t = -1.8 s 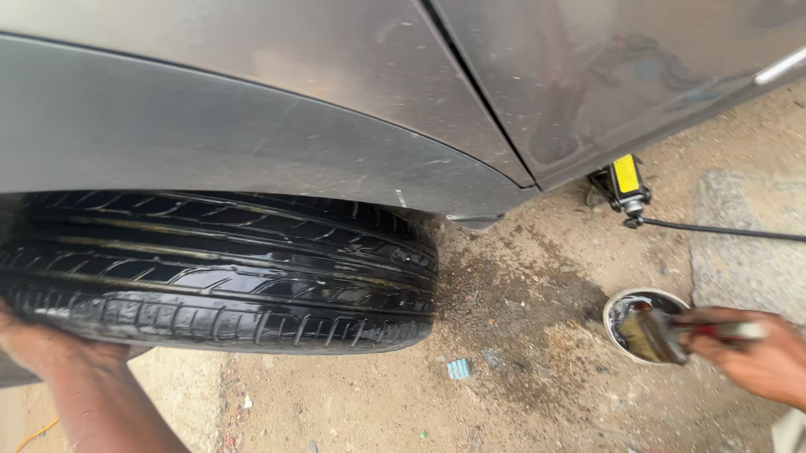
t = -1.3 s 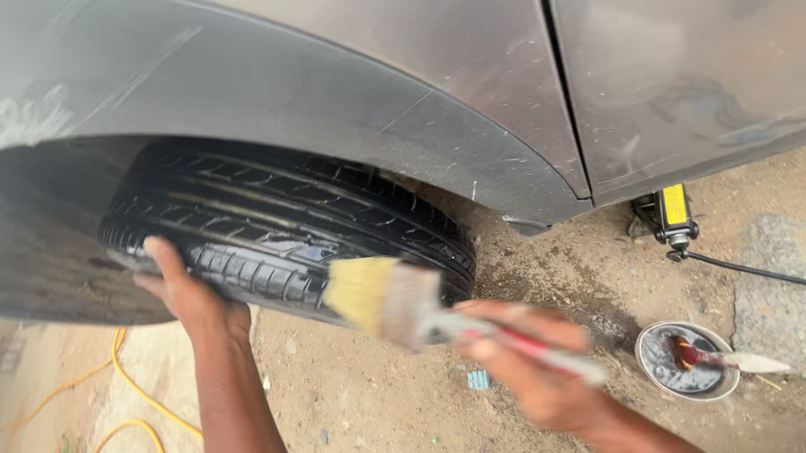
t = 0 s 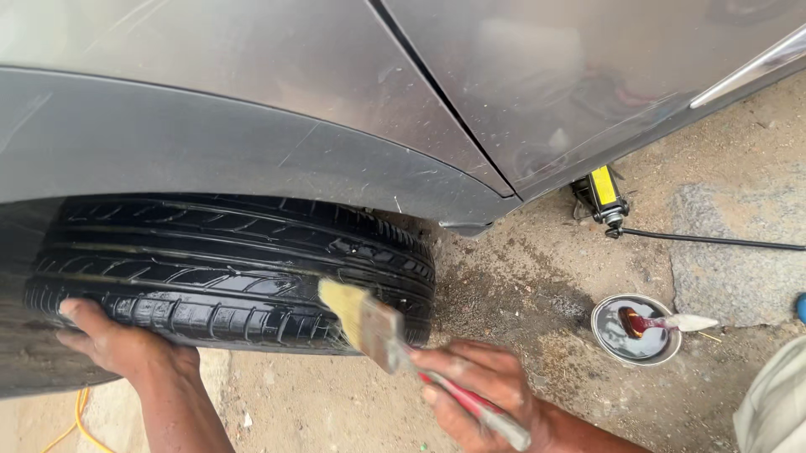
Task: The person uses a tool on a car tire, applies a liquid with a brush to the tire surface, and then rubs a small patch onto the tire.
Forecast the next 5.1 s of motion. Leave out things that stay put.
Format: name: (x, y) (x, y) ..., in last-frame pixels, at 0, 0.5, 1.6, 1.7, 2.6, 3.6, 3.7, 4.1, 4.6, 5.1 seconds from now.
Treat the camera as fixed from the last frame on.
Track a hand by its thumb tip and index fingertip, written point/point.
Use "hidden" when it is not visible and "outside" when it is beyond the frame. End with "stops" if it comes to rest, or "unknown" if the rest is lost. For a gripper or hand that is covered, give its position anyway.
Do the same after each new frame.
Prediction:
wide paintbrush with red and gray handle: (409, 356) (409, 285) (436, 270) (423, 269) (458, 282) (476, 376) (466, 389) (444, 375) (420, 397) (431, 414)
left hand: (70, 312)/(62, 332) (64, 311)/(58, 330) outside/(43, 258) (30, 316)/(57, 281) (17, 291)/(32, 286) (26, 279)/(24, 306) (24, 282)/(25, 309) (35, 275)/(85, 235) (137, 306)/(74, 337) outside/(44, 255)
right hand: (443, 393)/(434, 371) (433, 317)/(432, 305) (453, 296)/(444, 285) (458, 298)/(443, 278) (466, 295)/(455, 281) (482, 396)/(471, 378) (469, 408)/(457, 389) (446, 404)/(428, 372) (430, 427)/(426, 398) (446, 449)/(435, 418)

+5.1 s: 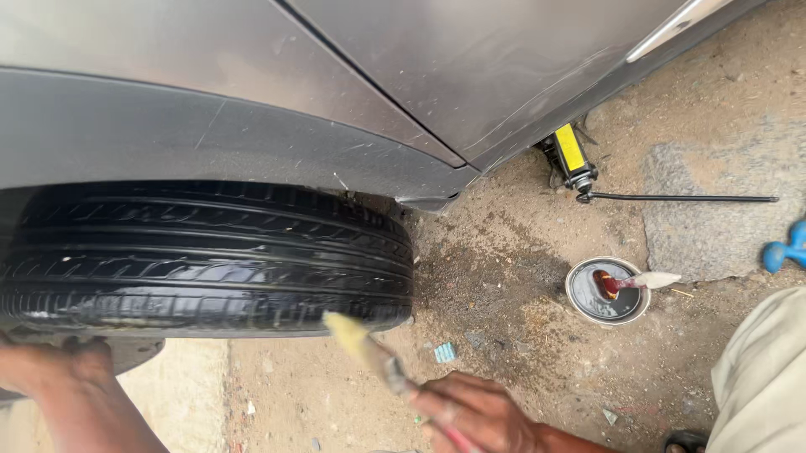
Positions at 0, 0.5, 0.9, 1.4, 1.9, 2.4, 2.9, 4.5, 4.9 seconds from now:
black car tire: (208, 260) (217, 263) (224, 273) (210, 268) (225, 276) (223, 280) (220, 279) (224, 243) (203, 258)
wide paintbrush with red and gray handle: (403, 384) (444, 346) (428, 344) (434, 364) (445, 339) (424, 258) (422, 252) (613, 272) (602, 269)
left hand: outside/(12, 260) (92, 309)/(35, 334) (45, 307)/(37, 282) outside outside/(39, 254) (102, 323)/(78, 353) (18, 299)/(51, 264) (26, 301)/(62, 258) (0, 282)/(21, 253)
right hand: (419, 416)/(406, 388) (429, 364)/(419, 332) (429, 371)/(411, 342) (429, 388)/(425, 378) (443, 359)/(436, 339) (429, 284)/(425, 259) (443, 277)/(435, 255) (614, 269)/(625, 242) (444, 364)/(432, 338)

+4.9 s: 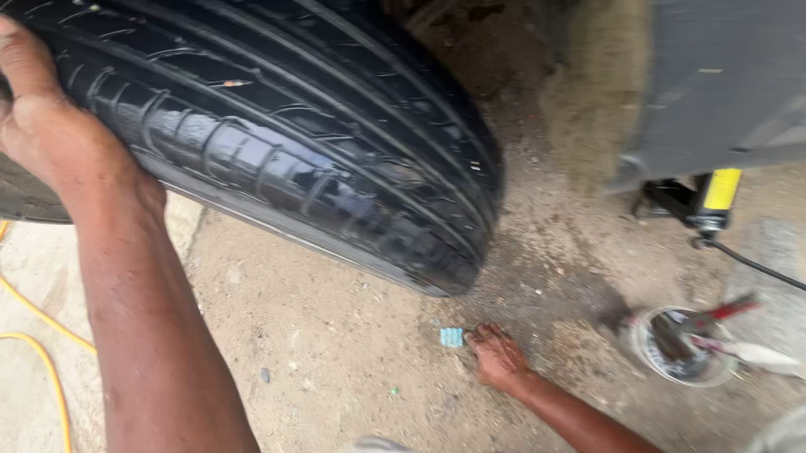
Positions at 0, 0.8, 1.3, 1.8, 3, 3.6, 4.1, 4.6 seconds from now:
black car tire: (271, 132) (281, 134) (289, 118) (273, 110) (272, 109) (274, 123) stops
small light blue soap bar: (452, 337) (479, 340) (513, 242) (433, 187) (392, 199) (477, 145) (487, 201) (440, 248)
left hand: (2, 33)/(37, 9) (62, 84)/(113, 69) (191, 131)/(79, 128) (236, 138)/(100, 155) (209, 135)/(122, 165) (9, 97)/(23, 113) (180, 132)/(125, 173) outside/(56, 45)
right hand: (465, 352)/(456, 320) (463, 341)/(476, 310) (509, 258)/(527, 219) (438, 211)/(437, 193) (402, 233)/(399, 212) (470, 153)/(475, 128) (479, 204)/(490, 181) (434, 266)/(448, 240)

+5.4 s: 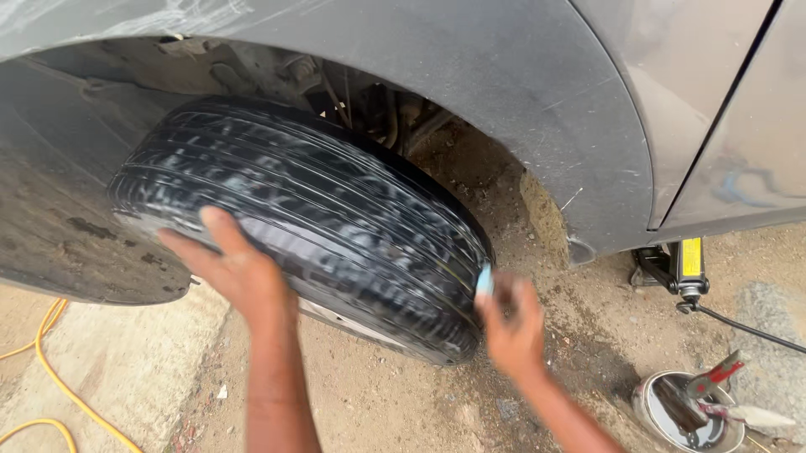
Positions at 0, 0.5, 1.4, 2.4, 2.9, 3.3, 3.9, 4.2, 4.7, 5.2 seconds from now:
small light blue soap bar: (485, 282) (454, 316) (451, 328) (440, 307) (427, 296) (457, 324) (433, 270) (465, 315) (432, 338) (453, 311)
left hand: (211, 216)/(161, 234) (286, 267)/(223, 274) (128, 219)/(132, 227) (137, 192)/(137, 219) (262, 236)/(193, 256) (174, 208)/(136, 231) (276, 247)/(196, 264) (190, 216)/(148, 232) (280, 251)/(206, 265) (220, 231)/(165, 251)
right hand: (478, 291)/(486, 277) (441, 327)/(450, 305) (441, 329)/(452, 308) (433, 320)/(445, 297) (426, 322)/(435, 301) (447, 345)/(457, 324) (432, 294)/(441, 272) (458, 329)/(469, 300) (427, 350)/(436, 328) (441, 322)/(450, 299)

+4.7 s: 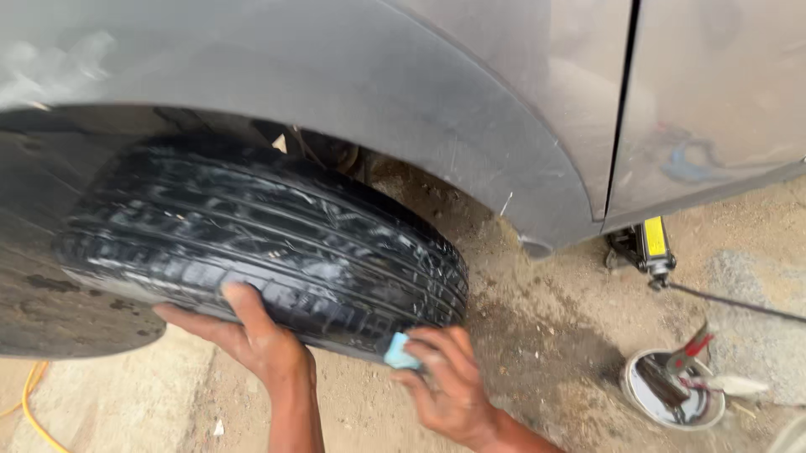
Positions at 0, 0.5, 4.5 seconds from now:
wide paintbrush with red and gray handle: (676, 364) (676, 364) (721, 392)
small light blue soap bar: (403, 351) (416, 321) outside
left hand: (233, 285)/(163, 308) (170, 273)/(120, 299) unknown
right hand: (399, 364)/(406, 340) (411, 333)/(417, 309) (702, 367)/(704, 360)

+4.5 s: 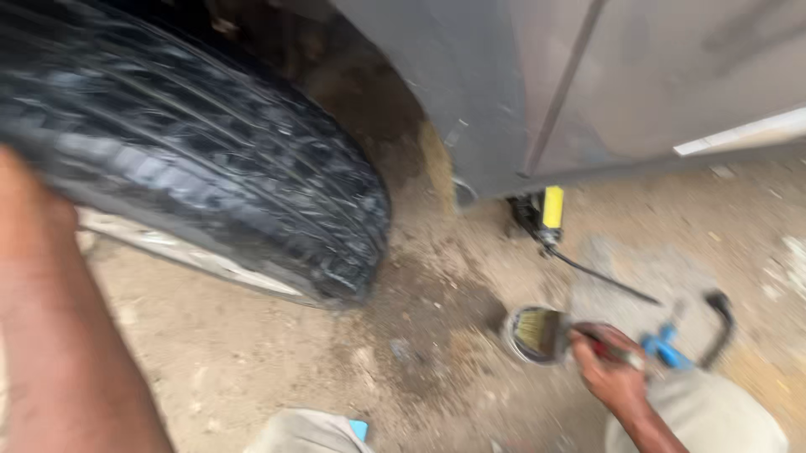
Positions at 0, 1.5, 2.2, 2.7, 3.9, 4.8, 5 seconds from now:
black car tire: hidden (170, 156) (166, 154) (159, 156) (160, 153) (150, 154) (162, 158)
wide paintbrush with red and gray handle: (573, 337) (430, 293) (417, 246) (440, 236) (425, 233) (331, 205) (391, 273)
right hand: (564, 319)/(566, 314) (405, 290)/(405, 282) (395, 250)/(396, 246) (427, 232)/(427, 226) (416, 238)/(415, 235) (342, 235)/(344, 218) (383, 283)/(388, 267)

